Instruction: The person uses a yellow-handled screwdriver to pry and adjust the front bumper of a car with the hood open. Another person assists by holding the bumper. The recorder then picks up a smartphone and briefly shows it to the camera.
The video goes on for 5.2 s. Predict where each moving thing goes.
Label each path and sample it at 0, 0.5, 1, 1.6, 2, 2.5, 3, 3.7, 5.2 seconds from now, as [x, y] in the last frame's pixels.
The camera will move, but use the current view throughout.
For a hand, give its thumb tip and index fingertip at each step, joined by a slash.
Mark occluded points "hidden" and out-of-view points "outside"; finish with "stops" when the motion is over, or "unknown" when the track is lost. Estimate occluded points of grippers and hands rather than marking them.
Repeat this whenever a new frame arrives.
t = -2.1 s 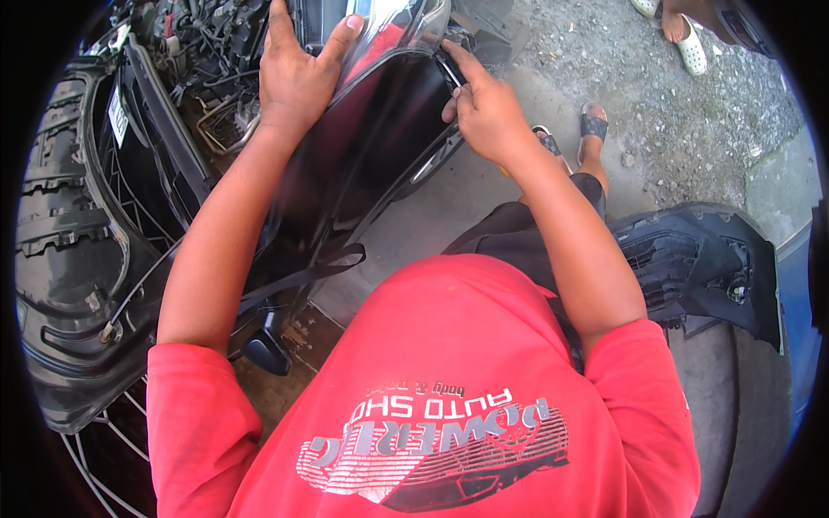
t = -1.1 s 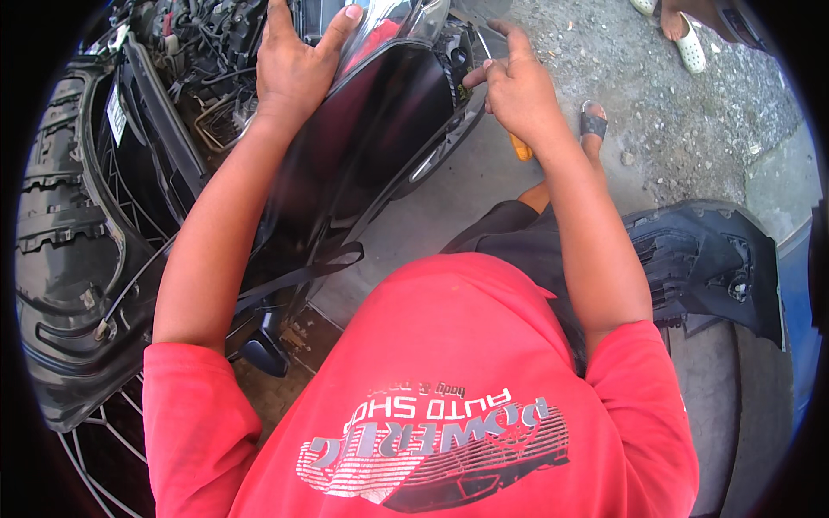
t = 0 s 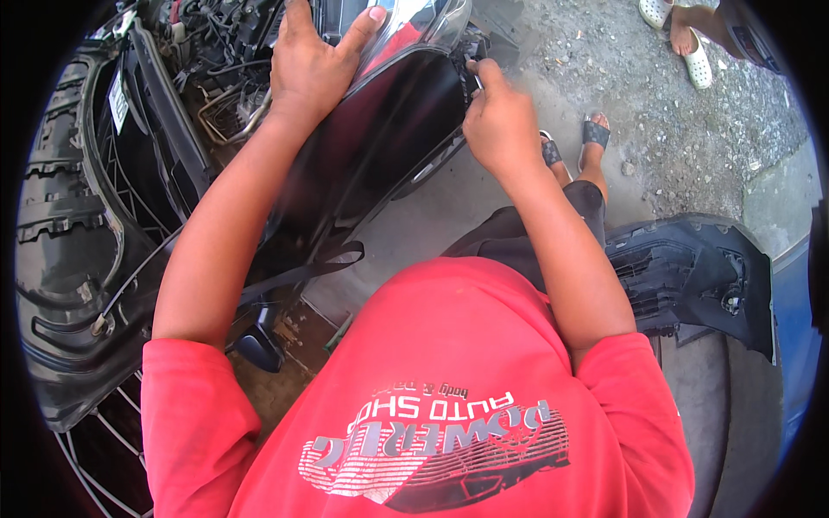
yellow-handled screwdriver: [492, 117] [492, 118] [492, 116] [492, 118] [495, 109] [493, 90] [505, 72] [518, 76] [480, 131]
right hand: [477, 89]/[471, 65] [478, 88]/[473, 67] [480, 89]/[473, 66] [481, 90]/[474, 67] [481, 86]/[474, 63] [477, 77]/[473, 52] [472, 50]/[476, 35] [473, 53]/[485, 32] [473, 107]/[454, 74]

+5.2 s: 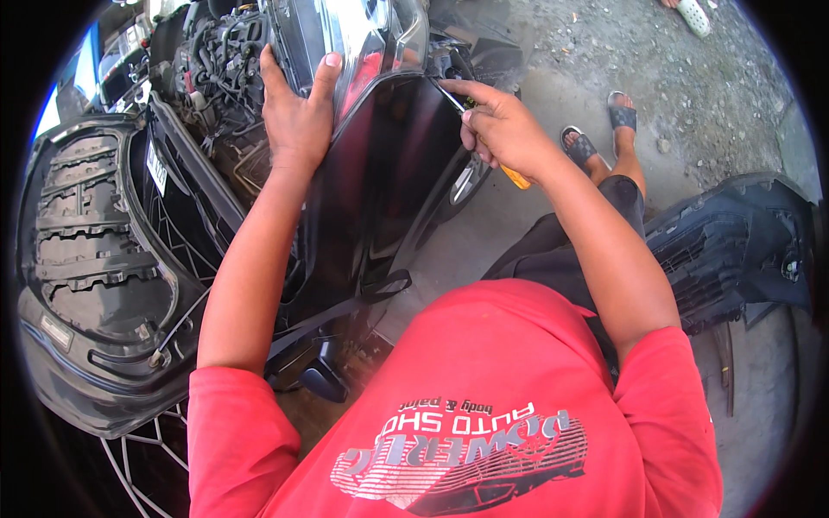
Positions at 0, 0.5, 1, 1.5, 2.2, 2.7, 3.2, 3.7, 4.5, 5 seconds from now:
yellow-handled screwdriver: [483, 139] [492, 130] [506, 106] [519, 104] [495, 101] [477, 122] [494, 107] [510, 101] [494, 108] [490, 105]
right hand: [468, 117]/[444, 89] [469, 98]/[438, 68] [473, 90]/[445, 79] [496, 90]/[469, 85] [471, 89]/[456, 90] [456, 103]/[453, 104] [461, 91]/[457, 91] [463, 88]/[461, 100] [455, 93]/[467, 103] [436, 77]/[471, 112]

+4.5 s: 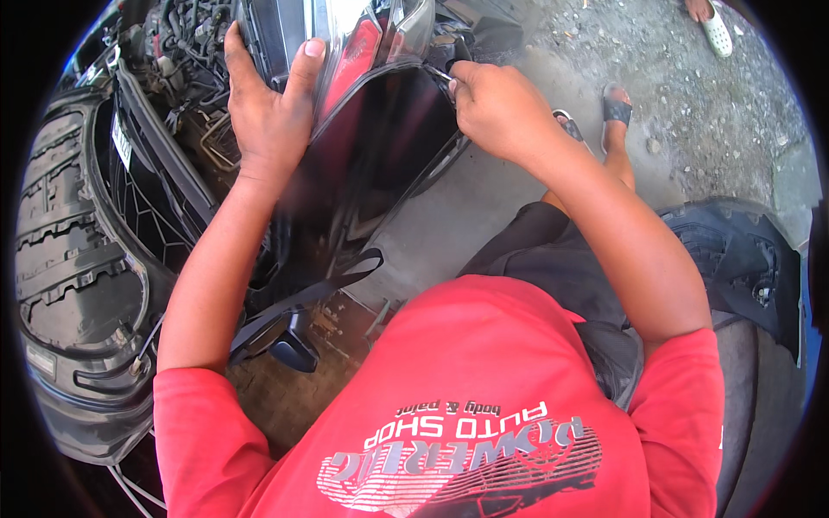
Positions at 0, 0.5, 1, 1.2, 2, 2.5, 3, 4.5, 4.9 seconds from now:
yellow-handled screwdriver: [492, 104] [488, 100] [509, 106] [502, 103] [492, 106] [487, 109] [500, 120] [493, 99] [519, 98]
right hand: [451, 83]/[463, 92] [432, 62]/[466, 104] [459, 72]/[473, 102] [450, 74]/[465, 96] [443, 74]/[453, 99] [440, 70]/[454, 107] [434, 70]/[452, 104] [437, 68]/[457, 88] [447, 73]/[473, 88]

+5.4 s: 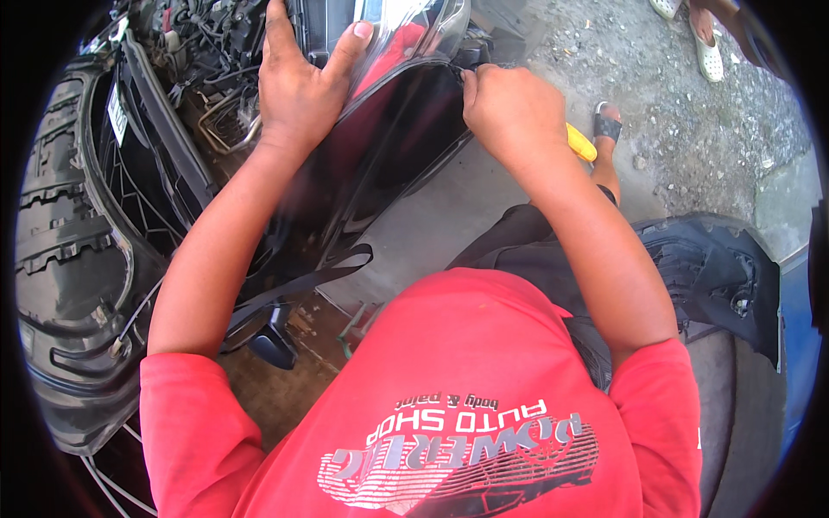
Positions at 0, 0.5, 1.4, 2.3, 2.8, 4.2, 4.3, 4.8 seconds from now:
yellow-handled screwdriver: [531, 117] [530, 112] [511, 109] [528, 102] [504, 117] [307, 257] [289, 270] [192, 175]
left hand: [355, 35]/outside [355, 36]/outside [354, 37]/outside [360, 34]/outside [372, 36]/[274, 1] [343, 288]/[336, 259] [316, 280]/[307, 263] [187, 167]/[173, 170]
right hand: [471, 78]/[488, 98] [469, 72]/[488, 93] [466, 74]/[476, 96] [477, 73]/[500, 81] [454, 76]/[490, 52] [660, 222]/[656, 155] [685, 235]/[687, 194] [712, 289]/[725, 271]

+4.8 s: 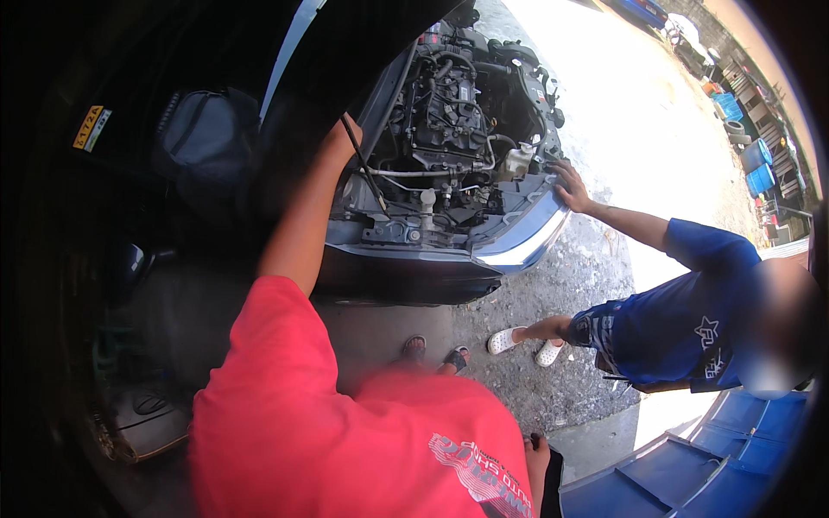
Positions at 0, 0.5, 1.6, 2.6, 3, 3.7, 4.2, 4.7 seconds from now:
yellow-handled screwdriver: [372, 142] [378, 66] [378, 66] [378, 66] [378, 66] hidden hidden hidden
smartphone: hidden hidden [364, 223] [659, 452] [655, 481] hidden hidden hidden
left hand: [350, 120]/[342, 101] [334, 150]/[309, 127] [388, 258]/[347, 228] [630, 449]/[655, 439] [644, 473]/[656, 477] [787, 340]/[790, 342] [743, 269]/[740, 261] [660, 233]/[655, 235]
right hand: [525, 442]/[532, 436] [508, 479]/[515, 478] [528, 445]/[533, 442] [654, 475]/[657, 443] [660, 478]/[653, 473] [683, 379]/[676, 380] [714, 278]/[706, 276] [701, 205]/[693, 205]

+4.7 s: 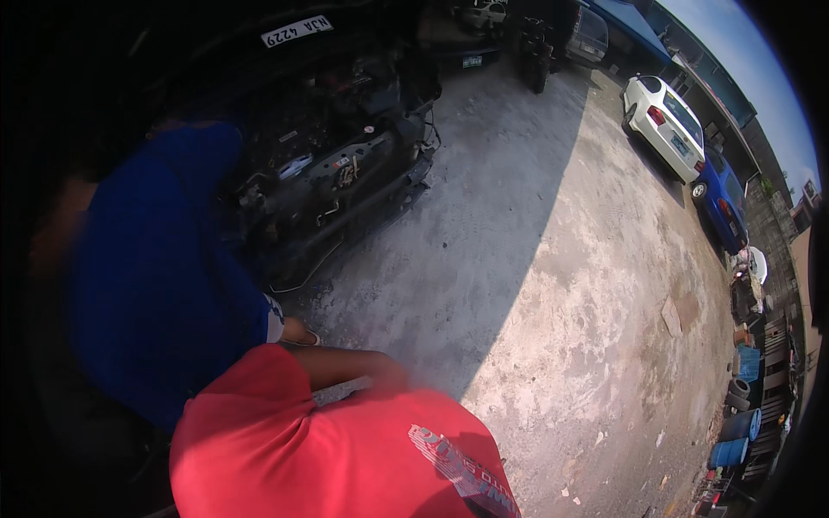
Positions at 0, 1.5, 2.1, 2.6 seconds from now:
smartphone: hidden hidden [459, 104] [392, 92]
black pouch with strap: hidden hidden [462, 120] [381, 107]
left hand: [396, 400]/[395, 400] [437, 208]/[438, 216] [420, 86]/[413, 80] [398, 90]/[389, 83]
right hand: [488, 421]/[486, 415] [537, 185]/[532, 195] [465, 105]/[453, 114] [389, 88]/[386, 98]

